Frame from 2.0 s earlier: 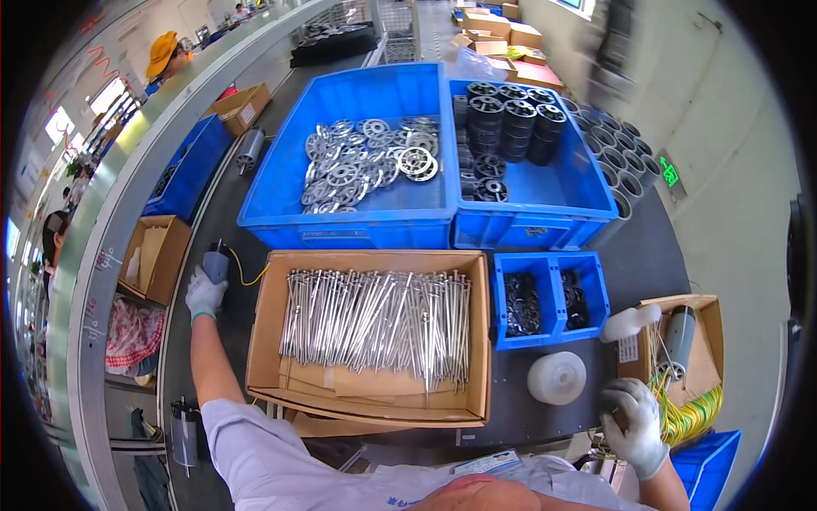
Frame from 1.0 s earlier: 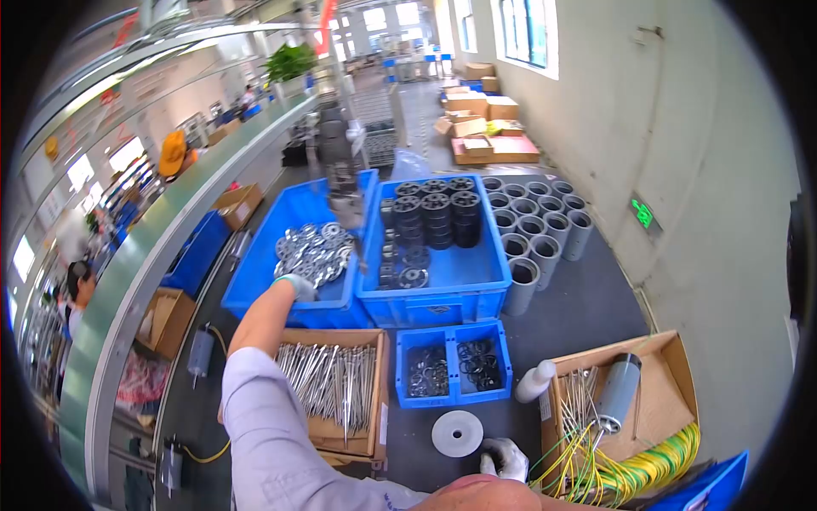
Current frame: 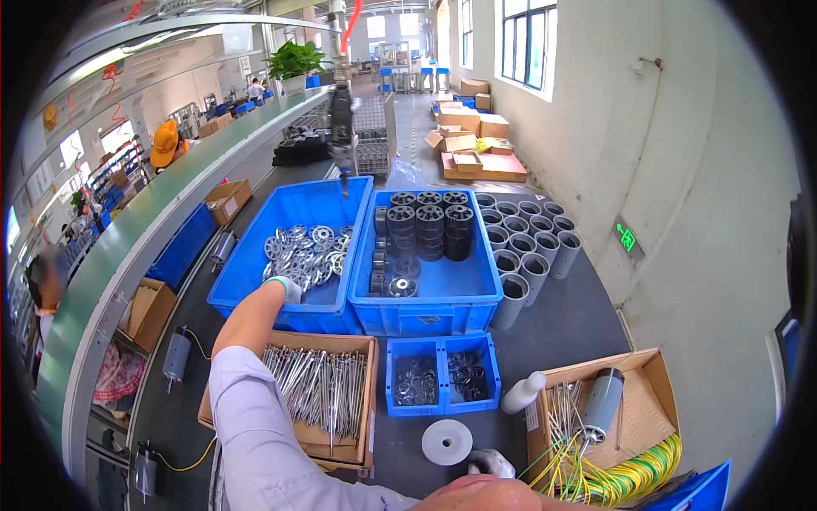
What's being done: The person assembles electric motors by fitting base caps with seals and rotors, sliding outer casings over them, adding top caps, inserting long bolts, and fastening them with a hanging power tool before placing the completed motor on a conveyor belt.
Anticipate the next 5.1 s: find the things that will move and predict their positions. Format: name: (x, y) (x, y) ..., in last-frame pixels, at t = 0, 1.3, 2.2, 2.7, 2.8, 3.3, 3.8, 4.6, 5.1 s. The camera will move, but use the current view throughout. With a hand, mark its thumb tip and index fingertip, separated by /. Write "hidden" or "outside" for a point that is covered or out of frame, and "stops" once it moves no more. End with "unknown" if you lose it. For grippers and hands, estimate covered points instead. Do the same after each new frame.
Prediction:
black seal ring: hidden hidden hidden hidden hidden (451, 396) (443, 440) hidden hidden
left hand: (292, 309)/(291, 303) (291, 305)/(288, 305) (444, 471)/(459, 452) (459, 465)/(428, 425) (454, 462)/(426, 422) (453, 460)/(419, 419) (457, 456)/(418, 419) (485, 486)/(457, 443) (523, 492)/(497, 450)
right hand: (469, 464)/(471, 454) (473, 466)/(473, 455) (488, 442)/(487, 432) (460, 374)/(458, 374) (459, 374)/(458, 372) (461, 401)/(457, 392) (453, 433)/(453, 425) outside (679, 497)/(679, 504)

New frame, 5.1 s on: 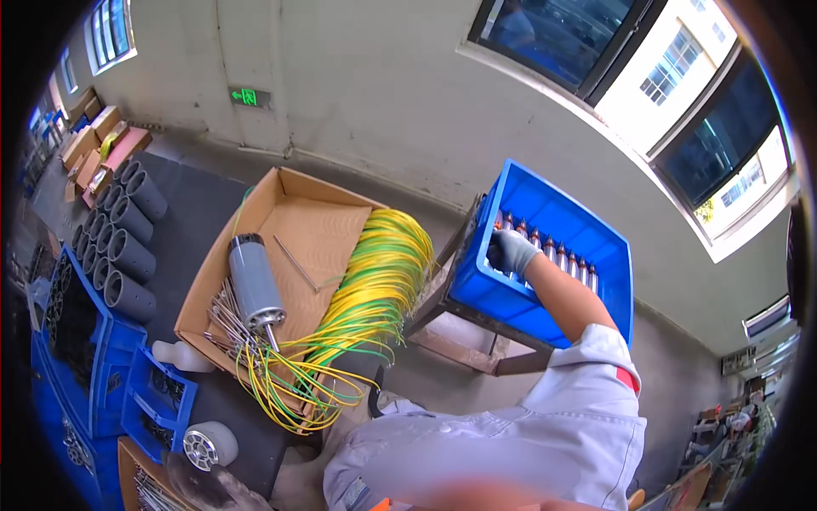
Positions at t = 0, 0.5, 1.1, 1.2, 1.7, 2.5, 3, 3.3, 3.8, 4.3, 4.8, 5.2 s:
rotor with copper windings: (499, 243) (525, 209) (205, 468) (196, 475) (150, 466) (165, 470) (163, 469) (177, 454) stops
white plastic guide sleeve: (183, 355) (183, 355) (183, 355) (183, 355) (183, 355) (183, 355) (183, 355) (183, 355) (183, 355) (88, 388) (123, 459) (123, 459)
left hand: (218, 469)/(169, 458) (411, 359)/(394, 299) (261, 470)/(197, 469) (257, 478)/(188, 474) (219, 452)/(169, 458) (221, 454)/(170, 459) (220, 451)/(172, 458) (221, 456)/(170, 454) outside outside (246, 495)/(212, 497) (241, 478)/(211, 485)
right hand: (485, 232)/(493, 239) (519, 303)/(502, 295) (215, 478)/(184, 438) (206, 477)/(177, 442) (163, 474)/(139, 444) (184, 477)/(159, 457) (184, 480)/(153, 453) (186, 417)/(158, 385) (240, 297)/(225, 286) unknown

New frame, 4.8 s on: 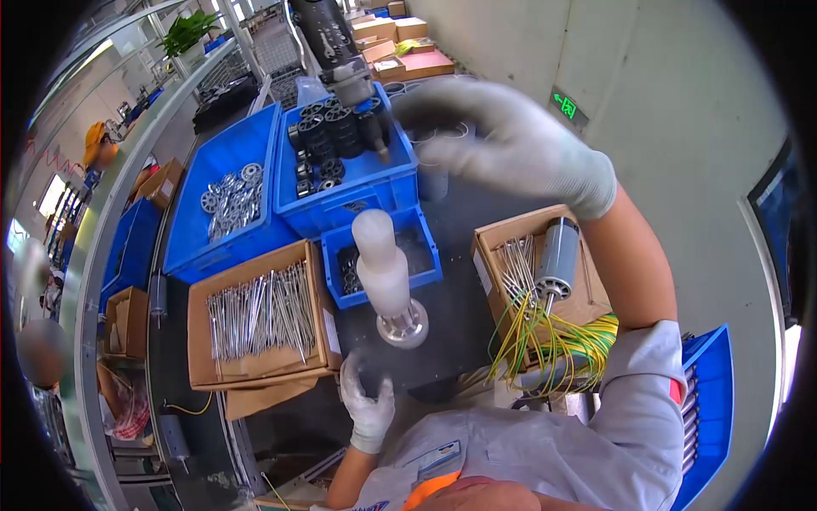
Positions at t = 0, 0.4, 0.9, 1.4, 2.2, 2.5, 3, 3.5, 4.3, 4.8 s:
white plastic guide sleeve: (382, 264) (382, 264) (382, 264) (382, 264) (382, 264) (400, 252) (428, 233) (454, 216) (447, 230) (447, 230)
grey cylindrical motor casing: (433, 179) (433, 165) (488, 180) (490, 331) (357, 229) (376, 280) (399, 322) (395, 309) stops
left hand: (386, 379)/(357, 354) (394, 366)/(366, 347) (438, 393)/(423, 369) (424, 343)/(496, 324) (402, 314)/(364, 263) (387, 261)/(375, 169) (386, 267)/(371, 232) (331, 256)/(304, 188) (357, 276)/(362, 276) (355, 278)/(361, 271)
right hand: (424, 156)/(403, 122) (432, 179)/(438, 163) (505, 171)/(508, 167) (503, 378)/(516, 252) (326, 307)/(324, 158) (360, 322)/(343, 188) (400, 341)/(376, 262) (440, 245)/(428, 208) (411, 188)/(404, 160) (354, 203)/(361, 203)

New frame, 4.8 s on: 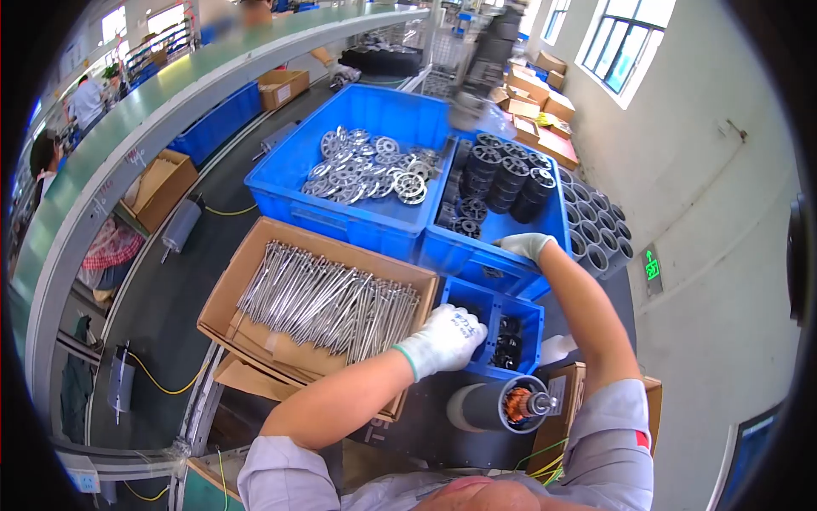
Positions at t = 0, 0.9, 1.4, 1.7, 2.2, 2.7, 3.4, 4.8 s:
thin dark metal washer: hidden hidden (497, 313) (512, 340) (541, 394) (541, 400) hidden hidden
black spoked top cap: hidden hidden (607, 292) (622, 402) (599, 438) (592, 445) (535, 466) (537, 404)
left hand: (464, 346)/(469, 340) (467, 334)/(473, 331) (503, 308)/(502, 302) (537, 379)/(546, 370) (526, 408)/(540, 392) (536, 417)/(541, 389) (527, 493)/(526, 444) (542, 419)/(558, 376)
right hand: (487, 264)/(486, 265) (483, 249)/(487, 244) (620, 293)/(624, 261) (643, 414)/(651, 371) (613, 452)/(624, 412) (611, 460)/(615, 419) (568, 479)/(562, 433) (524, 442)/(557, 379)

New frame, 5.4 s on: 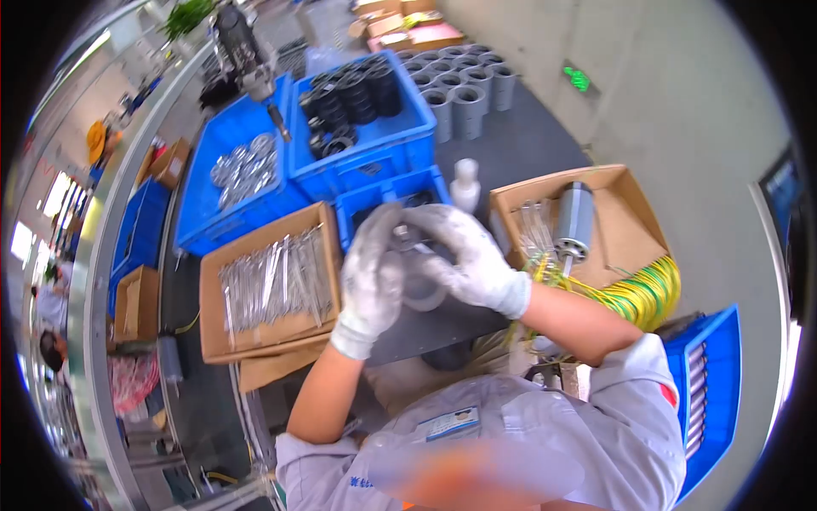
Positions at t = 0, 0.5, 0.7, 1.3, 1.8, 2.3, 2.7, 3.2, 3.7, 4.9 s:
long steel bolt: hidden hidden hidden hidden (558, 190) (603, 192) (639, 236) (646, 275) (619, 285) (591, 288)
yellow-green ground wire: hidden hidden hidden hidden hidden hidden hidden hidden (585, 269) (580, 295)
left hand: (399, 258)/(395, 211) (397, 260)/(393, 208) (396, 258)/(389, 208) (401, 256)/(393, 209) (400, 262)/(393, 209) (414, 290)/(402, 229) (546, 210)/(541, 210) (543, 204)/(536, 208) (594, 225)/(596, 223) (577, 247)/(582, 244)
right hand: (416, 267)/(409, 215) (606, 215)/(615, 214) (598, 239)/(610, 236) (541, 220)/(549, 225) (562, 211)/(564, 209) (600, 209)/(590, 207) (641, 242)/(633, 236) (650, 282)/(641, 274) (624, 291)/(616, 288) (591, 299)/(586, 287)

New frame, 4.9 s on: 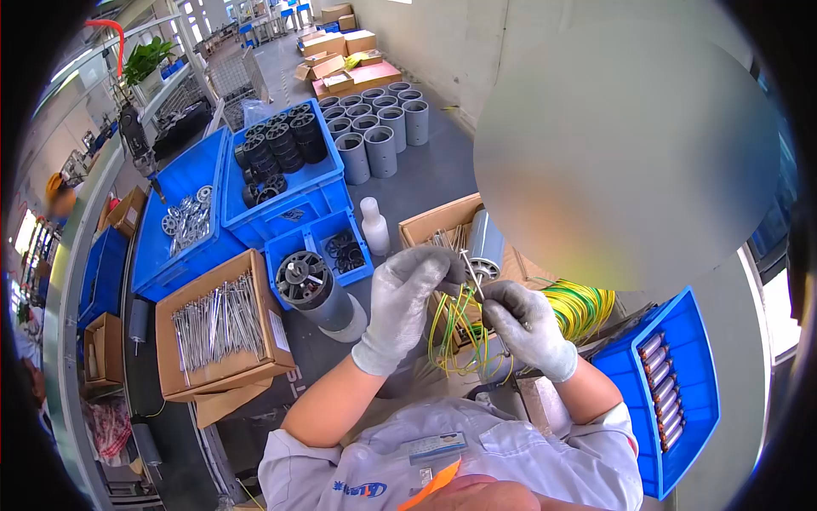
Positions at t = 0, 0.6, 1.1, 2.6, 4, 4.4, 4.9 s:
long steel bolt: (485, 300) (471, 289) (513, 316) (327, 257) (307, 294) (308, 297) hidden
long steel bolt: hidden hidden hidden (215, 261) (295, 254) stops
yellow-green ground wire: (457, 307) (461, 321) hidden (342, 194) (294, 261) (314, 298) hidden
left hand: (442, 262)/(455, 259) (471, 284)/(476, 276) (445, 388)/(457, 357) (204, 258)/(204, 248) (315, 310)/(277, 245) (318, 314)/(281, 246) (330, 339)/(264, 254)
right hand: (486, 310)/(481, 300) (478, 305)/(474, 290) (537, 268)/(519, 295) (315, 237)/(305, 248) (300, 287)/(308, 269) (327, 288)/(321, 278) (318, 296)/(318, 284)

